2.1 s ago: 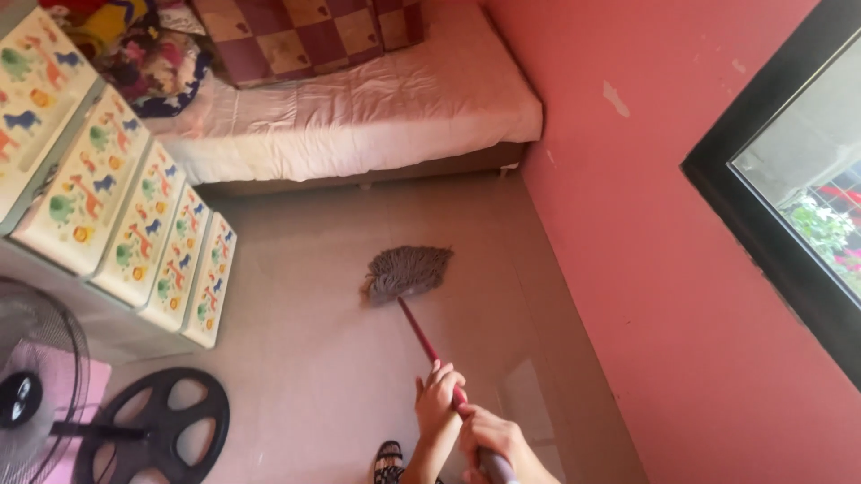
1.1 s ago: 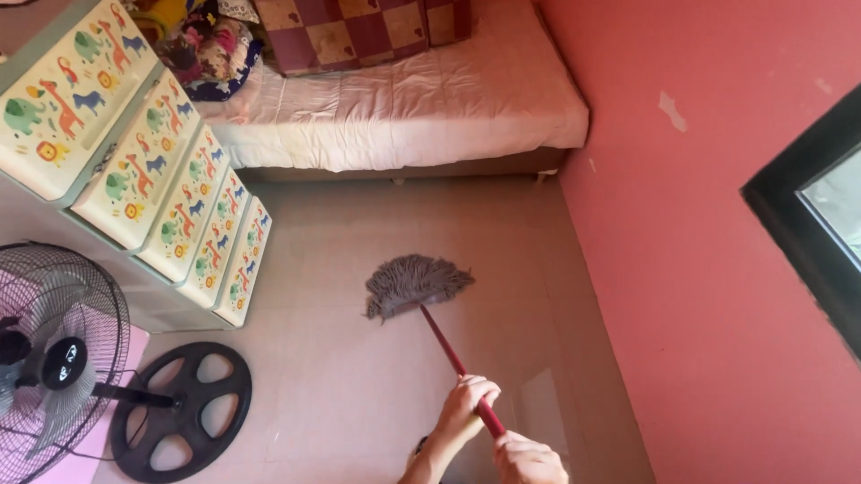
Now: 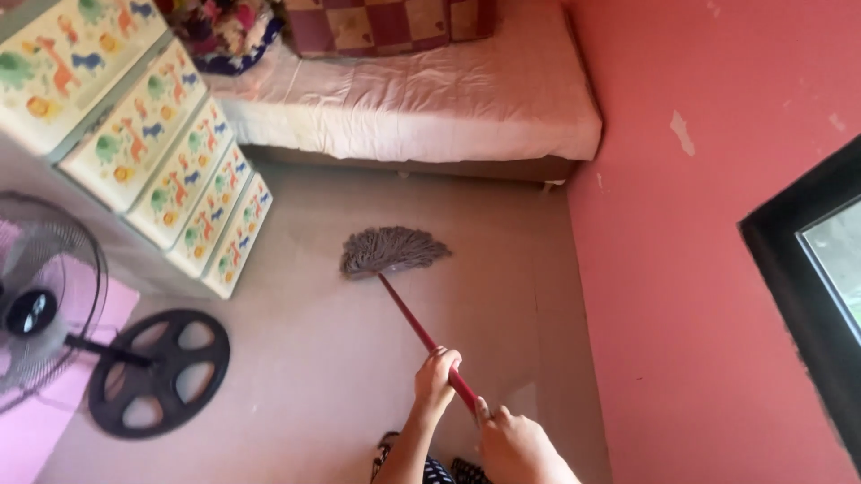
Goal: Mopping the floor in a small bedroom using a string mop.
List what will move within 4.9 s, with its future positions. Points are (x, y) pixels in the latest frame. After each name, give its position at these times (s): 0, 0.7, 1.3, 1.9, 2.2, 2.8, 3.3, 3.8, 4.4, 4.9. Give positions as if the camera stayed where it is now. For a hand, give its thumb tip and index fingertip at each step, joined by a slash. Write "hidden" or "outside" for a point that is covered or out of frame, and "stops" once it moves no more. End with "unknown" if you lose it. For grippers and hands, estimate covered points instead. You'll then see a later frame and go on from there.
gray string mop with red handle: (401, 305) (406, 315) (355, 214) (342, 179) (354, 195) (431, 272) (405, 223) (356, 146) (330, 119) (336, 163)
left hand: (451, 362)/(456, 368) (463, 371)/(465, 370) (399, 264)/(401, 264) (380, 243)/(372, 217) (420, 257)/(413, 248) (501, 323)/(485, 334) (466, 275)/(455, 280) (408, 191)/(403, 188) (379, 185)/(369, 171) (399, 213)/(389, 218)
right hand: (480, 446)/(482, 401) (510, 459)/(499, 411) (420, 283)/(412, 271) (406, 239)/(397, 229) (423, 275)/(411, 250) (513, 371)/(508, 343) (482, 296)/(470, 286) (413, 192)/(403, 179) (381, 180)/(374, 165) (413, 230)/(401, 217)

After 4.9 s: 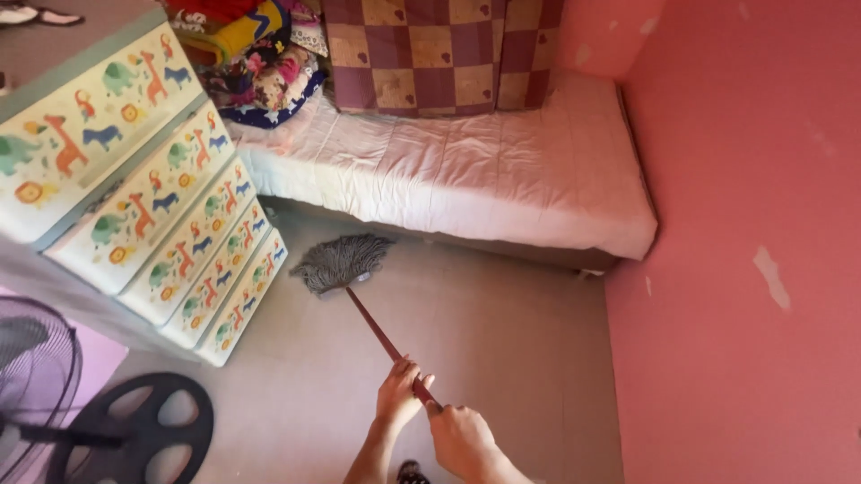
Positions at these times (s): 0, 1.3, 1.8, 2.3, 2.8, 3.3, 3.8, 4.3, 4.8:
gray string mop with red handle: (362, 311) (302, 439) (221, 367) (182, 430) outside outside outside (281, 384) (278, 432)
left hand: (431, 377)/(418, 381) outside (287, 444)/(289, 429) outside outside outside outside outside/(315, 470) outside
right hand: (450, 432)/(435, 404) outside outside outside outside outside outside outside outside

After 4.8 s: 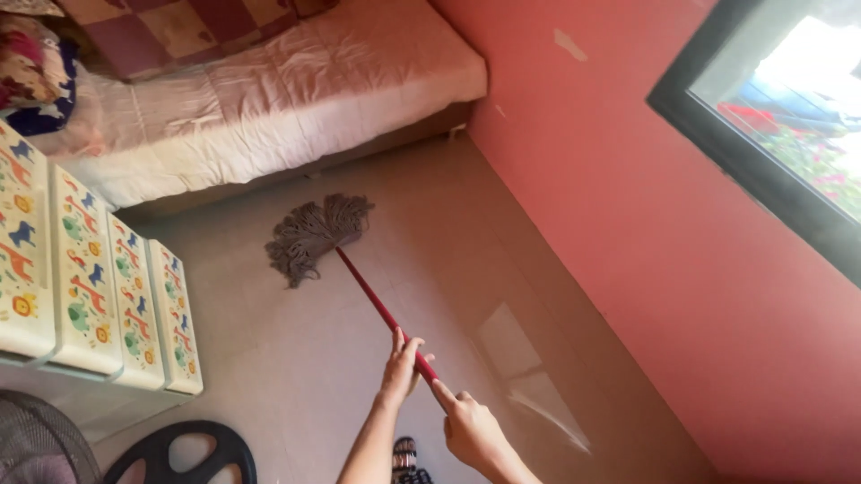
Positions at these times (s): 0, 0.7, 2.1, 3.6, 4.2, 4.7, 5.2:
gray string mop with red handle: (359, 278) (496, 476) (480, 264) (589, 415) outside (625, 418) (619, 380)
left hand: (432, 356)/(423, 341) outside (515, 337)/(509, 319) outside/(617, 472) outside outside/(621, 482) (609, 443)/(612, 426)
right hand: (454, 420)/(432, 378) outside (528, 394)/(526, 357) outside outside outside outside

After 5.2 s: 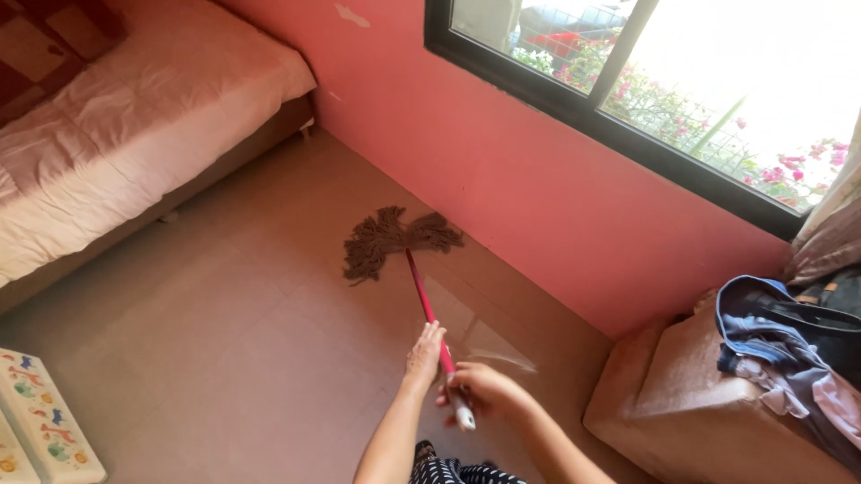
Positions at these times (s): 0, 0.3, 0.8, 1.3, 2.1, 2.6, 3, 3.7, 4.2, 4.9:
gray string mop with red handle: (420, 288) (421, 275) (432, 259) (413, 305) (316, 261) (287, 235) (333, 267) (350, 287) (287, 237) (271, 232)
left hand: (444, 346)/(446, 331) (442, 334)/(445, 320) (460, 325)/(475, 305) (486, 342)/(483, 335) (388, 297)/(375, 275) (346, 271)/(341, 261) (424, 311)/(408, 293) (429, 327)/(424, 317) (356, 274)/(350, 265) (335, 264)/(330, 257)
right hand: (450, 391)/(441, 375) (441, 339)/(440, 343) (471, 327)/(469, 324) (504, 355)/(496, 351) (398, 302)/(398, 301) (347, 261)/(353, 267) (427, 306)/(432, 308) (442, 336)/(433, 323) (361, 261)/(354, 265) (332, 250)/(329, 251)

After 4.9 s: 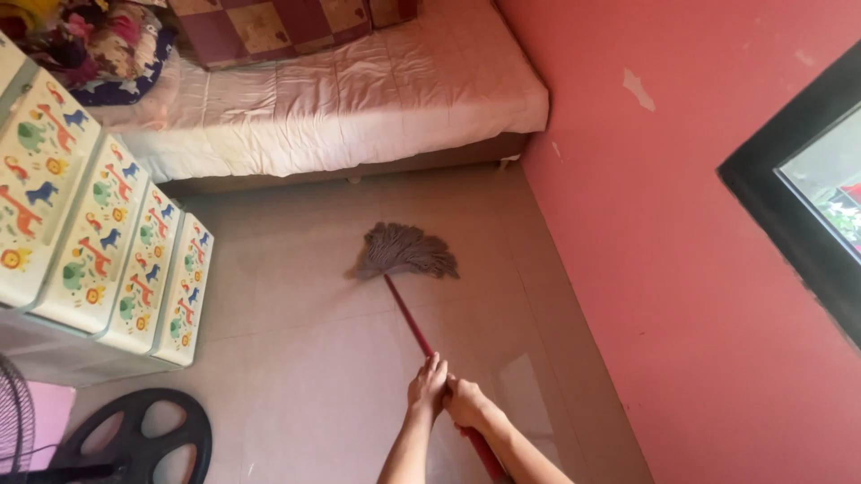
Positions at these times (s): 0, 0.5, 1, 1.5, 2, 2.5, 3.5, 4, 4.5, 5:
gray string mop with red handle: (404, 309) (391, 441) outside (359, 382) (324, 304) (322, 249) (281, 172) (287, 187) (355, 265) (352, 269)
left hand: (444, 379)/(444, 364) outside outside (416, 440)/(417, 427) (380, 364)/(381, 354) (374, 302)/(374, 287) (328, 224)/(327, 211) (338, 247)/(337, 230) (430, 334)/(425, 320) (421, 343)/(416, 327)
right hand: (449, 391)/(446, 381) outside outside (418, 471)/(415, 479) (365, 371)/(364, 376) (364, 291)/(365, 300) (313, 202)/(316, 208) (326, 222)/(324, 228) (428, 343)/(424, 331) (417, 351)/(416, 344)

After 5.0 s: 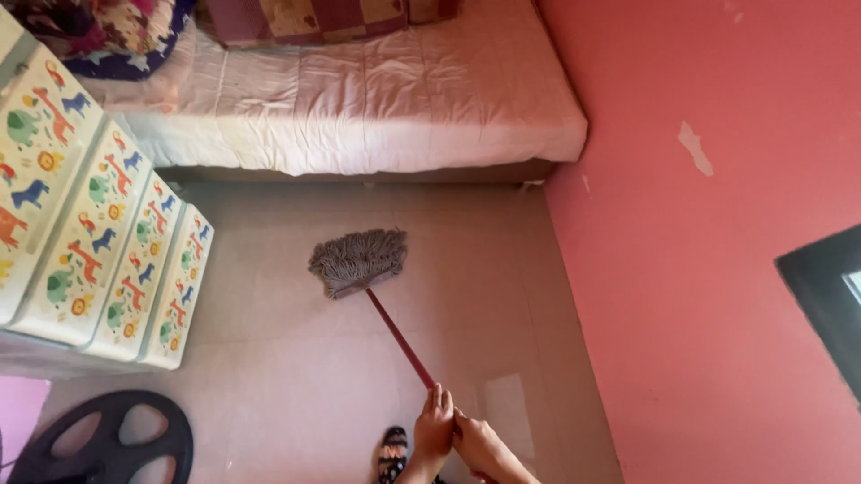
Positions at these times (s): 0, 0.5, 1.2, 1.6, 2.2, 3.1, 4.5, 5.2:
gray string mop with red handle: (385, 316) (353, 246) (405, 325) (468, 435) (480, 456) (456, 287) outside (533, 408)
left hand: (448, 404)/(445, 386) (394, 314)/(395, 296) (446, 406)/(446, 389) outside outside (485, 374)/(489, 360) outside outside
right hand: (452, 426)/(448, 414) (397, 313)/(394, 313) (459, 428)/(454, 409) outside outside (502, 370)/(497, 376) outside outside

